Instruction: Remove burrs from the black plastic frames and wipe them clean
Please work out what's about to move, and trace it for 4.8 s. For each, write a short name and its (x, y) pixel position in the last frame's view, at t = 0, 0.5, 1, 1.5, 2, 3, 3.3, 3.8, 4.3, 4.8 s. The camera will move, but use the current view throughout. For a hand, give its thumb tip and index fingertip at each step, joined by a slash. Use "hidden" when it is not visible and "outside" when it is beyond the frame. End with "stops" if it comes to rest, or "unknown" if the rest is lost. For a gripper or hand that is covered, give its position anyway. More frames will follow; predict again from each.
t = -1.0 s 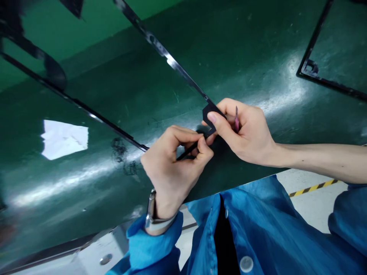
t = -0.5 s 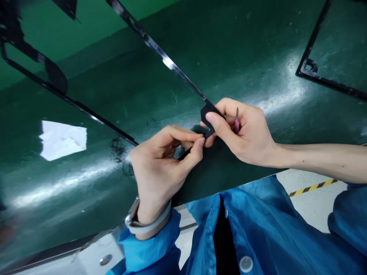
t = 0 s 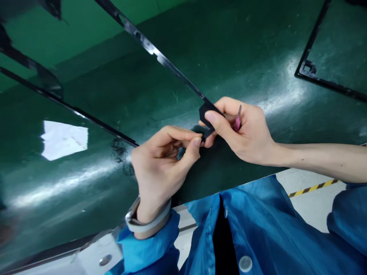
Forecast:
black plastic frame: (95, 65) (153, 88) (129, 68) (121, 62) (119, 66) (122, 58) (113, 56) (122, 61) (108, 66) (98, 63)
pink-handled deburring knife: (238, 121) (222, 114) (223, 116) (223, 117) (223, 116) (225, 111) (225, 110) (226, 112) stops
left hand: (201, 136)/(198, 140) (196, 136)/(196, 136) (200, 139)/(202, 139) (182, 141)/(183, 148) (192, 135)/(188, 140) (178, 142)/(188, 144) (183, 141)/(187, 137) (196, 133)/(199, 134) stops
right hand: (192, 107)/(215, 130) (195, 114)/(199, 131) (199, 114)/(200, 130) (200, 113)/(199, 129) (198, 112)/(198, 127) (202, 106)/(198, 126) (203, 104)/(199, 125) (203, 107)/(200, 124) (202, 109)/(200, 125) (199, 110)/(201, 126)

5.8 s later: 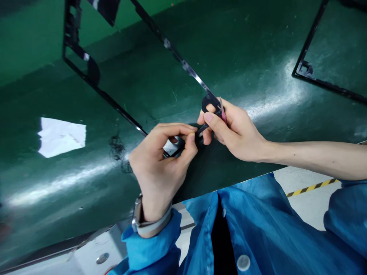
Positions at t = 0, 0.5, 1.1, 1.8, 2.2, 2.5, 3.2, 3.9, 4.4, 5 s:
black plastic frame: (133, 69) (118, 60) (121, 59) (125, 63) (123, 62) (123, 63) (121, 73) (122, 71) (107, 64) (128, 69)
left hand: (192, 133)/(194, 132) (197, 132)/(199, 135) (184, 135)/(185, 137) (189, 135)/(197, 137) (183, 146)/(192, 138) (172, 149)/(182, 145) (178, 140)/(184, 142) (188, 145)/(192, 144) (185, 143)/(188, 147) (193, 139)/(198, 141)

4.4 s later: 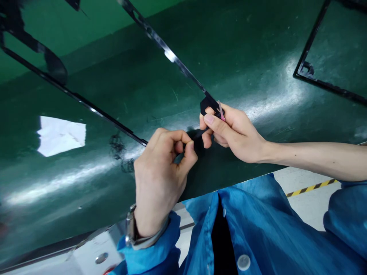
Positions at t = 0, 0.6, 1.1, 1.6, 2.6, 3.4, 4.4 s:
black plastic frame: (108, 63) (129, 68) (153, 84) (152, 82) (148, 82) (148, 81) (151, 83)
left hand: (186, 142)/(188, 147) (194, 139)/(199, 141) (200, 136)/(206, 146) (198, 135)/(205, 147) (191, 137)/(201, 133) (188, 142)/(188, 149) (184, 139)/(188, 140)
right hand: (195, 112)/(199, 127) (199, 110)/(203, 126) (197, 119)/(203, 125) (197, 118)/(202, 124) (195, 118)/(201, 123) (194, 122)/(199, 127) (191, 120)/(197, 125)

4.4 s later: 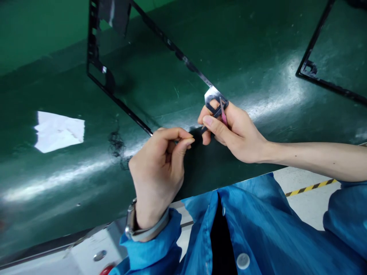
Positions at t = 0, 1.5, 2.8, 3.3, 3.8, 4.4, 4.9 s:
black plastic frame: (152, 79) (163, 88) (167, 79) (167, 80) (161, 80) (166, 85) (164, 86)
pink-handled deburring knife: (224, 115) (227, 108) (220, 111) (219, 112) stops
left hand: (185, 137)/(189, 138) (184, 146)/(187, 147) (186, 153)/(191, 156) (195, 138)/(199, 138) (196, 138)/(204, 144) (189, 148)/(193, 152) (193, 138)/(195, 142)
right hand: (193, 117)/(198, 123) (197, 100)/(203, 114) (199, 109)/(204, 128) (199, 110)/(204, 130) (196, 117)/(206, 132) (198, 111)/(203, 131) (196, 111)/(205, 132)

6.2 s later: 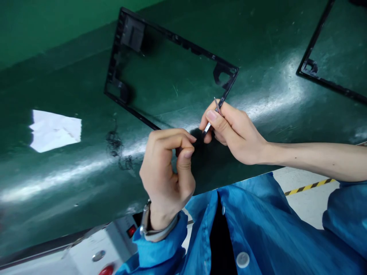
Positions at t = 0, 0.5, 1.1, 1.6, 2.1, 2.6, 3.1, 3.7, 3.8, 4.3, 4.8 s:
black plastic frame: (166, 81) (167, 80) (166, 79) (166, 79) (168, 66) (164, 65) (160, 73) (162, 74) (163, 74) stops
pink-handled deburring knife: (220, 111) (219, 111) (218, 111) (216, 111) (216, 112) (215, 113) (214, 115) (213, 114) (213, 114) stops
left hand: (187, 146)/(195, 149) (184, 147)/(189, 150) (179, 167)/(184, 162) (186, 142)/(190, 144) (194, 138)/(197, 139) (203, 135)/(207, 136) (206, 136)/(212, 142) (200, 140)/(207, 148) (198, 141)/(207, 148) (200, 141)/(198, 148) (200, 140)/(206, 132)
right hand: (201, 108)/(202, 128) (200, 108)/(202, 129) (200, 109)/(203, 130) (195, 111)/(201, 130) (196, 112)/(202, 131) (199, 115)/(201, 132) (200, 116)/(192, 129) (198, 116)/(191, 128) (197, 115)/(190, 126) stops

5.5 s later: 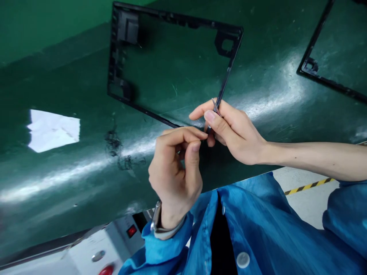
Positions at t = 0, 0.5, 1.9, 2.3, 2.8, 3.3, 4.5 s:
black plastic frame: (169, 66) (166, 67) (164, 49) (161, 54) (158, 54) (150, 62) (137, 48)
pink-handled deburring knife: (218, 111) (215, 111) (214, 113) (214, 113) (213, 114) (213, 115) (214, 103)
left hand: (193, 141)/(200, 142) (192, 142)/(197, 144) (192, 134)/(196, 137) (168, 126)/(170, 131) (199, 137)/(207, 136) (206, 134)/(206, 139) (198, 128)/(201, 134)
right hand: (199, 111)/(191, 121) (198, 113)/(190, 123) (198, 116)/(192, 126) (197, 116)/(192, 128) (196, 117)/(195, 130) (197, 118)/(202, 135) (202, 103)/(181, 104)

